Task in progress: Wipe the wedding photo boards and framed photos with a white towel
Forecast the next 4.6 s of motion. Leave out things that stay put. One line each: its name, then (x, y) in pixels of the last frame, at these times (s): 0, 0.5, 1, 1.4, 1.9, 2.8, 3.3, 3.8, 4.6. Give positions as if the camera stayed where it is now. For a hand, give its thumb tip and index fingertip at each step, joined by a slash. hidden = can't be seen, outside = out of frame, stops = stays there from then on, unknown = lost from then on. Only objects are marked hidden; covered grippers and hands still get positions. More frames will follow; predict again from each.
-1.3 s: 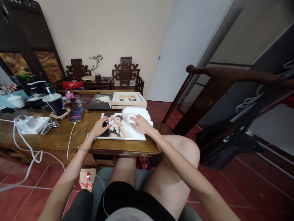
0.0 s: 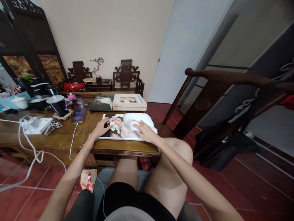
white towel: (139, 124) (140, 133) (136, 117) (139, 132) (132, 116) (127, 118) (127, 122) (126, 133) (123, 132)
left hand: (113, 125)/(111, 120) (113, 125)/(111, 120) (113, 125)/(111, 120) (111, 124)/(111, 119) (111, 124)/(111, 119) (110, 123)/(111, 119) (109, 123)/(111, 119) (108, 123)/(111, 119) (105, 118)/(108, 116)
right hand: (135, 130)/(131, 130) (139, 146)/(134, 147) (130, 120)/(128, 119) (137, 144)/(133, 146) (126, 121)/(123, 119) (121, 124)/(117, 122) (122, 129)/(118, 128) (125, 146)/(119, 146) (120, 144)/(115, 144)

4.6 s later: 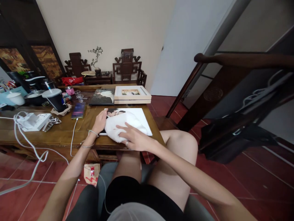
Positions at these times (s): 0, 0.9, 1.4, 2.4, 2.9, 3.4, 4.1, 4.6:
white towel: (126, 126) (131, 109) (142, 124) (139, 117) (140, 124) (137, 109) (135, 119) (140, 120)
left hand: (106, 112)/(109, 110) (114, 120)/(114, 116) stops
right hand: (124, 140)/(117, 140) (125, 110)/(123, 110) (139, 136)/(136, 138) (135, 124)/(131, 125) (137, 135)/(132, 136) (131, 113)/(129, 113) (134, 129)/(129, 129) (135, 130)/(131, 131)

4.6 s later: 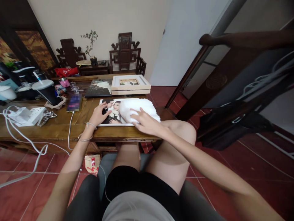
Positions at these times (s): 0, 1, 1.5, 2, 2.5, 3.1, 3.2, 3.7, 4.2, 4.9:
white towel: (138, 111) (137, 120) (131, 100) (131, 109) (128, 106) (125, 103) (121, 105) (131, 109) (113, 98) (139, 113)
left hand: (111, 111)/(109, 106) (111, 110)/(109, 105) (109, 109)/(109, 105) (109, 110)/(110, 105) (108, 110)/(109, 106) (105, 105)/(108, 102) (100, 102)/(104, 99) (109, 108)/(112, 108) (110, 111)/(111, 108) (109, 111)/(111, 109)
right hand: (133, 122)/(129, 123) (136, 133)/(130, 134) (123, 108)/(120, 106) (127, 119)/(122, 119) (122, 115)/(117, 116) (119, 111)/(113, 108) (115, 115)/(108, 112) (130, 121)/(122, 120) (110, 102)/(107, 104) (140, 125)/(134, 127)

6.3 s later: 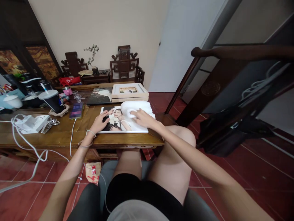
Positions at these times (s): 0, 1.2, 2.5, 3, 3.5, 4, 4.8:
white towel: (137, 111) (129, 121) (126, 116) (127, 111) (119, 125) (129, 110) (139, 111)
left hand: (110, 118)/(110, 113) (109, 118)/(111, 113) (109, 118)/(111, 113) (109, 116)/(110, 112) (104, 110)/(107, 108) (111, 119)/(111, 115) (105, 118)/(111, 115)
right hand: (135, 118)/(129, 117) (128, 130)/(122, 131) (121, 125)/(116, 123) (122, 119)/(116, 117) (121, 137)/(114, 139) (126, 114)/(120, 114) (137, 118)/(131, 118)

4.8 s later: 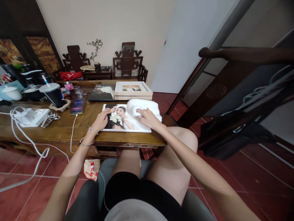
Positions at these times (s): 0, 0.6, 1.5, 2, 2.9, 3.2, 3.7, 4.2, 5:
white towel: (143, 110) (139, 106) (138, 105) (141, 117) (133, 111) (131, 106) (139, 110) (141, 123) (129, 123)
right hand: (140, 117)/(134, 116) (135, 112)/(130, 112) (137, 111)/(132, 111) (144, 125)/(142, 127) (131, 118)/(125, 116) (126, 114)/(121, 113) (138, 117)/(132, 118) (139, 136)/(132, 136) (126, 136)/(120, 135)

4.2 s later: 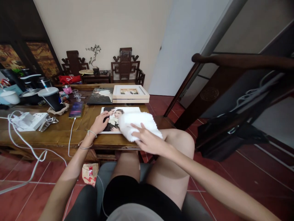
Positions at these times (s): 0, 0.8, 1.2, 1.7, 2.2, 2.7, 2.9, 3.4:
white towel: (138, 126) (127, 125) (130, 111) (122, 126) (121, 108) (133, 108) (140, 114) (121, 114)
left hand: (109, 118)/(111, 115) (108, 118)/(112, 114) (109, 117)/(111, 114) (104, 111)/(108, 109) (111, 118)/(113, 117) (110, 119)/(112, 117) (111, 119)/(112, 118) (97, 98)/(97, 95)
right hand: (137, 138)/(131, 138) (125, 139)/(118, 137) (124, 118)/(119, 116) (125, 139)/(119, 142) (116, 110)/(111, 111) (129, 111)/(124, 110) (138, 122)/(133, 122) (112, 131)/(111, 124)

